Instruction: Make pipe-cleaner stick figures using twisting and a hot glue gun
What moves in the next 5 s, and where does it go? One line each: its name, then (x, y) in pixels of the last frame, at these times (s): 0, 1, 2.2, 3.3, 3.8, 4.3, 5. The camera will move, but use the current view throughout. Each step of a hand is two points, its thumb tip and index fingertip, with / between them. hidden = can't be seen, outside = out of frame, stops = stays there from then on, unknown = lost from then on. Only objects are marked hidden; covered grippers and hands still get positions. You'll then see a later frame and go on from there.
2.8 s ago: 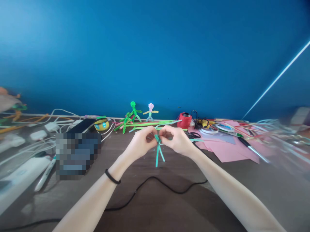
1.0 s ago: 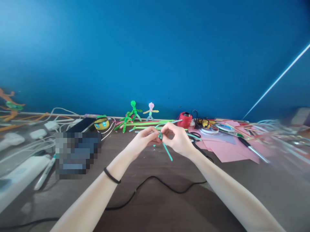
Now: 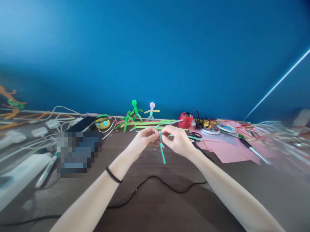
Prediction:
right hand: (164, 135)/(162, 138) (165, 139)/(164, 142) (160, 138)/(161, 140) (159, 136)/(162, 142) (163, 129)/(165, 130) (161, 132)/(162, 134) (160, 132)/(163, 134)

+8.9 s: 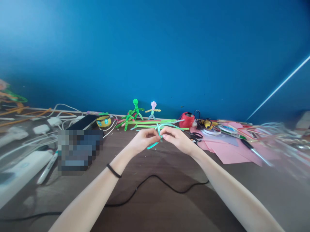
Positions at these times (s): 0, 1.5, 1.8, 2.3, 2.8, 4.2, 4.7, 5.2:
teal pipe-cleaner figure: (159, 133) (161, 141) (161, 139) (160, 139) (162, 141) stops
left hand: (161, 138)/(158, 141) (160, 135)/(156, 139) (158, 132)/(156, 136) (157, 129)/(156, 130) (160, 134)/(157, 136) stops
right hand: (163, 136)/(162, 139) (163, 134)/(163, 139) (163, 132)/(164, 131) (161, 135)/(164, 136) (161, 133)/(164, 136) (164, 134)/(158, 131) (164, 134)/(160, 132) (164, 133)/(160, 132)

